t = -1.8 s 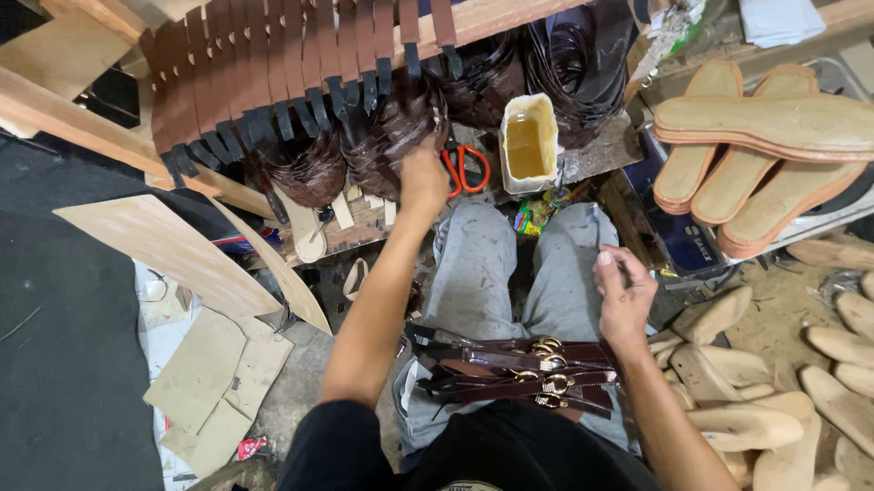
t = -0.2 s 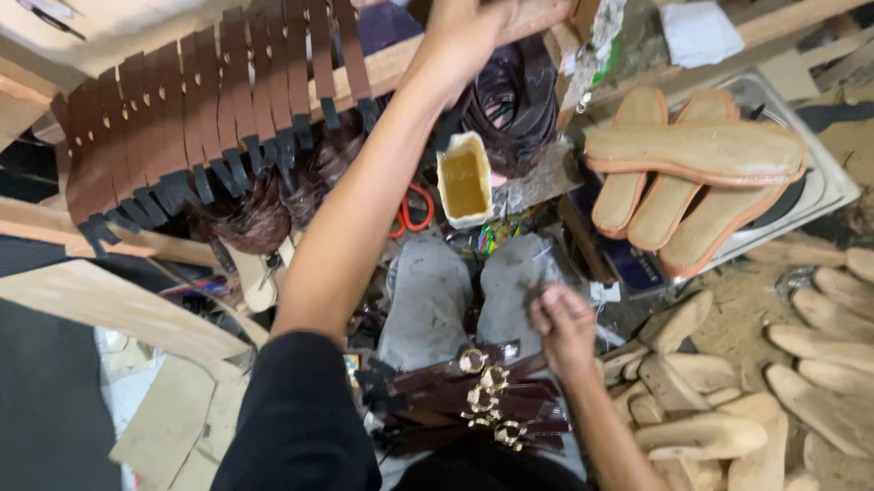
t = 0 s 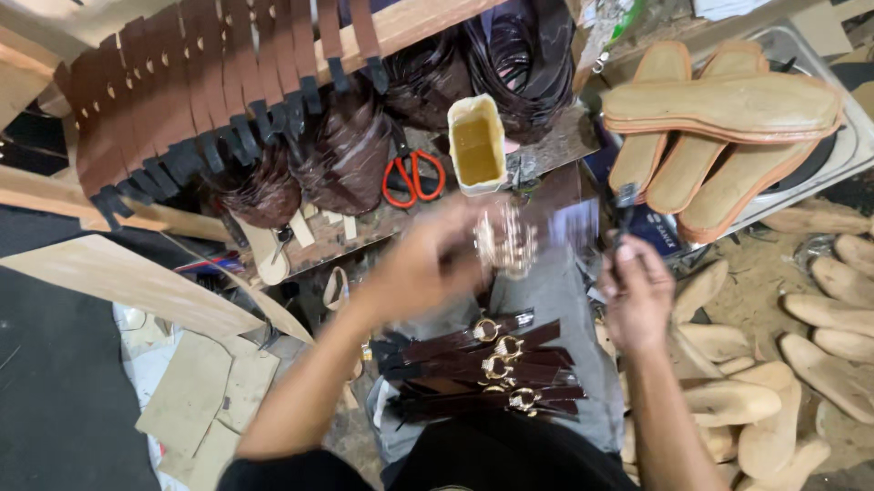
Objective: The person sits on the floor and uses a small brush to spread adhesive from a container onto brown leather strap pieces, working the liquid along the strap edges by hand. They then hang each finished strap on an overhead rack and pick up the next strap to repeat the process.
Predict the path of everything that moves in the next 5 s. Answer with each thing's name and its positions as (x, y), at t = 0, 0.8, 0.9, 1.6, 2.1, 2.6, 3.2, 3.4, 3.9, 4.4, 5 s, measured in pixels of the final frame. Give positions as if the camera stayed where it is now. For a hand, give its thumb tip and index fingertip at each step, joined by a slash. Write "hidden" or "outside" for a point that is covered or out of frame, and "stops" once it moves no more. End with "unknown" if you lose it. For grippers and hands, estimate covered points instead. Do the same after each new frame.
small glue brush: (621, 225) (513, 135) (515, 142) (534, 234) (517, 217) (523, 214) (510, 231) (520, 190) (521, 256) (504, 228) (497, 228)
brown leather strap with gold buckle: (505, 240) (457, 291) (450, 292) (461, 283) (458, 287) (454, 296) (451, 303) (445, 285) (404, 249) (389, 246) (379, 255)
left hand: (482, 267)/(498, 213) (445, 290)/(453, 268) (439, 294)/(445, 272) (465, 270)/(466, 231) (464, 276)/(461, 231) (456, 273)/(457, 231) (455, 271)/(458, 229) (433, 255)/(432, 220) (395, 243)/(398, 219) (417, 238)/(429, 232) (395, 245)/(410, 242)
right hand: (622, 252)/(614, 241) (531, 140)/(534, 141) (536, 138)/(539, 139) (560, 244)/(562, 224) (535, 234)/(539, 220) (538, 234)/(541, 219) (527, 233)/(531, 217) (536, 219)/(533, 196) (504, 286)/(500, 270) (512, 237)/(508, 213) (516, 242)/(514, 217)

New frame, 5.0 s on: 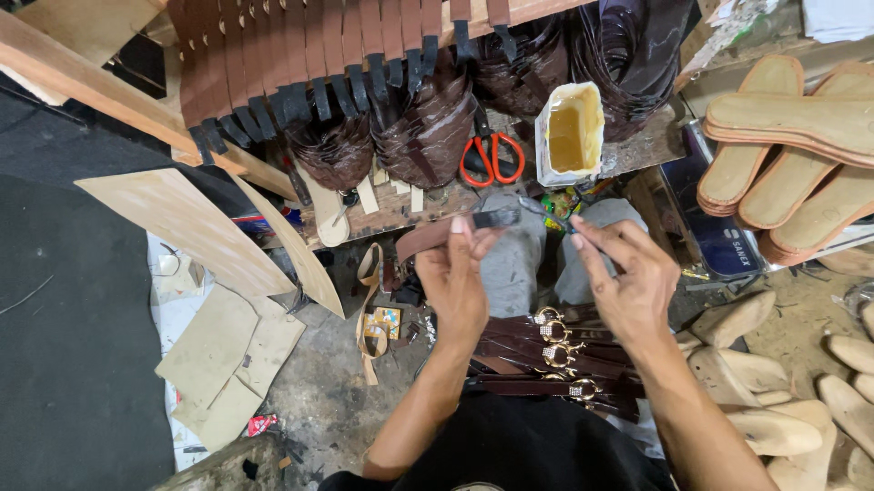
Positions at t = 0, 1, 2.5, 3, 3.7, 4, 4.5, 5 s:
small glue brush: (563, 224) (549, 229) (652, 239) (631, 214) (572, 138) (611, 166) (624, 210) (563, 251)
brown leather strap with gold buckle: (437, 235) (438, 237) hidden hidden (524, 28) stops
brown leather strap with gold buckle: hidden hidden hidden (541, 329) (531, 275) (491, 261) (488, 277) (488, 301)
right hand: (580, 240)/(582, 215) (569, 246)/(571, 222) (664, 260)/(670, 239) (642, 236)/(655, 208) (594, 137)/(596, 138) (628, 171)/(630, 165) (631, 226)/(638, 207) (589, 262)/(591, 239)

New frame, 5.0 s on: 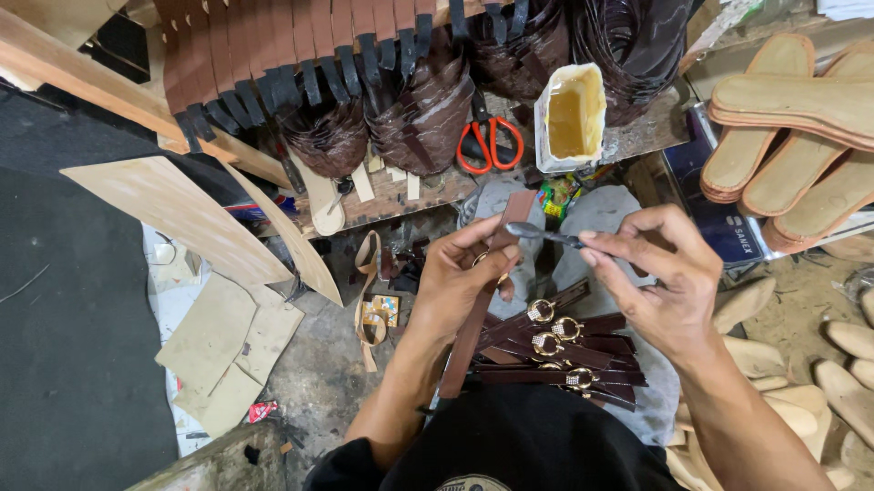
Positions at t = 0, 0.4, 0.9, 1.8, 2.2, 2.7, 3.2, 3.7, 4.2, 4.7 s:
small glue brush: (563, 239) (566, 227) (564, 234) (564, 229) (529, 271) (600, 230) (560, 221) (572, 216) (573, 212) (548, 227)
brown leather strap with gold buckle: (486, 289) (487, 294) (482, 296) (491, 289) (461, 225) (480, 226) (427, 232) stops
left hand: (508, 255)/(509, 214) (513, 260)/(513, 218) (507, 259)/(508, 216) (514, 256)/(519, 215) (451, 197)/(444, 179) (524, 245)/(524, 235) (461, 217)/(469, 217) (450, 221)/(453, 222) (451, 218)/(462, 219) (460, 222)/(463, 227)
right hand: (590, 249)/(592, 227) (588, 238)/(591, 217) (595, 239)/(602, 215) (592, 237)/(598, 214) (526, 290)/(530, 264) (564, 244)/(571, 230) (580, 236)/(582, 207) (583, 233)/(585, 207) (585, 232)/(589, 207) (576, 237)/(579, 213)

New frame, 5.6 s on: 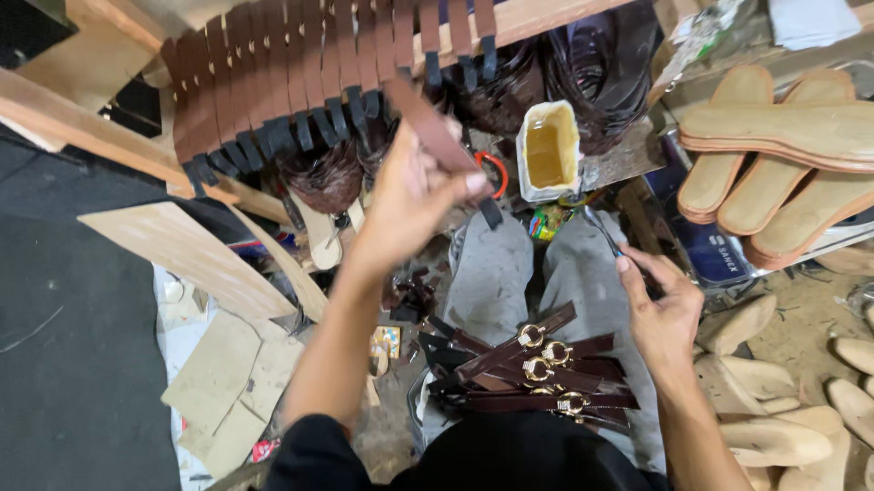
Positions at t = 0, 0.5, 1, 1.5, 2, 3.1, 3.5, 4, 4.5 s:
small glue brush: (608, 239) (650, 252) (650, 252) (624, 241) (560, 152) (554, 259) (557, 244) (557, 291) (567, 264)
brown leather strap with gold buckle: (437, 139) outside hidden hidden hidden hidden hidden (500, 31) (500, 31)
brown leather strap with gold buckle: (524, 338) (524, 338) (524, 338) (541, 336) (537, 307) (486, 296) (489, 295) (450, 260) (473, 256)
left hand: (471, 178)/(452, 131) outside unknown
right hand: (622, 264)/(626, 247) (662, 276)/(666, 261) (660, 273)/(663, 257) (631, 259)/(647, 232) (580, 158)/(586, 158) (579, 260)/(581, 241) (581, 261)/(580, 240) (542, 306)/(539, 278) (551, 276)/(554, 257)

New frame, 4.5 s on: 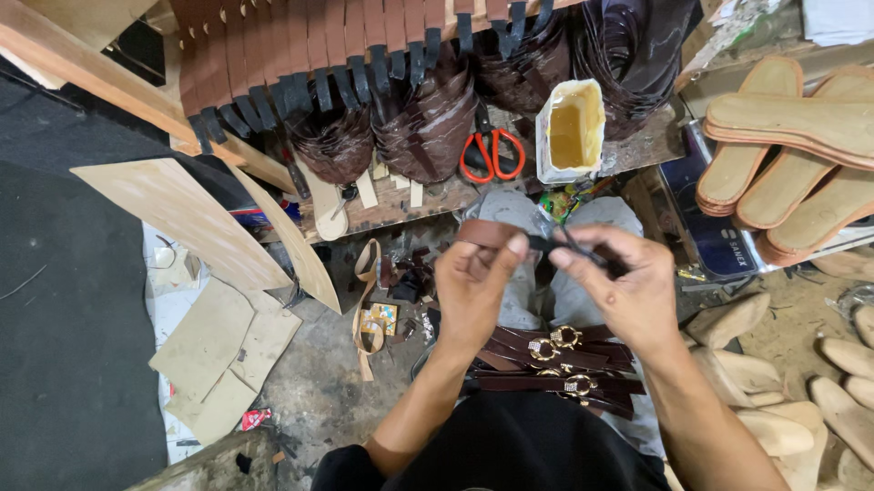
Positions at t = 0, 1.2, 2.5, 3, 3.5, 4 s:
small glue brush: (579, 250) (556, 244) (557, 252) (570, 249) (602, 236) (678, 237)
brown leather strap with gold buckle: (489, 235) (433, 230) (445, 233) (441, 226) (467, 199) outside
left hand: (517, 246)/(518, 236) (477, 227)/(478, 221) (483, 230)/(485, 229) (478, 224)/(480, 227) (507, 211)/(504, 202) outside
right hand: (562, 261)/(566, 242) (579, 257)/(583, 231) (585, 265)/(590, 241) (580, 263)/(585, 238) (594, 241)/(598, 221) (683, 265)/(687, 250)

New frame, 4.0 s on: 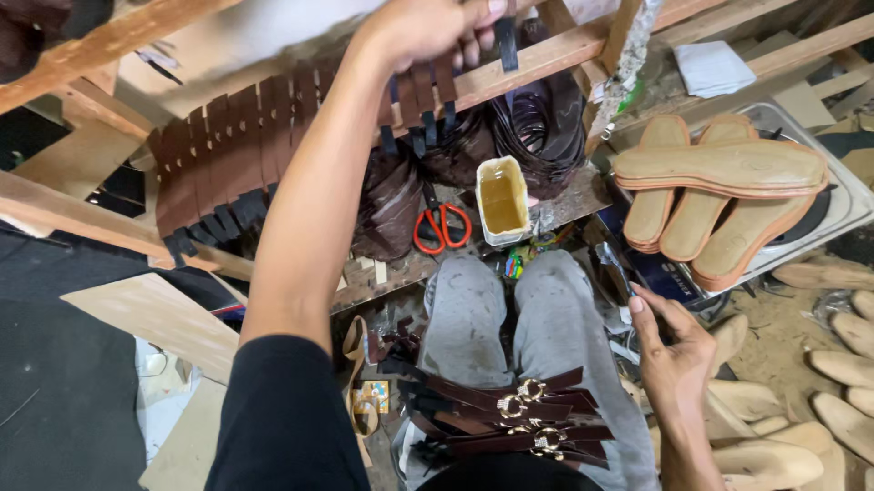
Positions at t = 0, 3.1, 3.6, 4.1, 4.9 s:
small glue brush: (623, 277) (649, 308) (649, 313) (637, 307) (525, 202)
brown leather strap with gold buckle: hidden hidden hidden (481, 365) (506, 377)
right hand: (633, 303)/(635, 288) (663, 335)/(664, 319) (661, 338)/(664, 324) (652, 332)/(655, 316) (538, 202)/(545, 201)

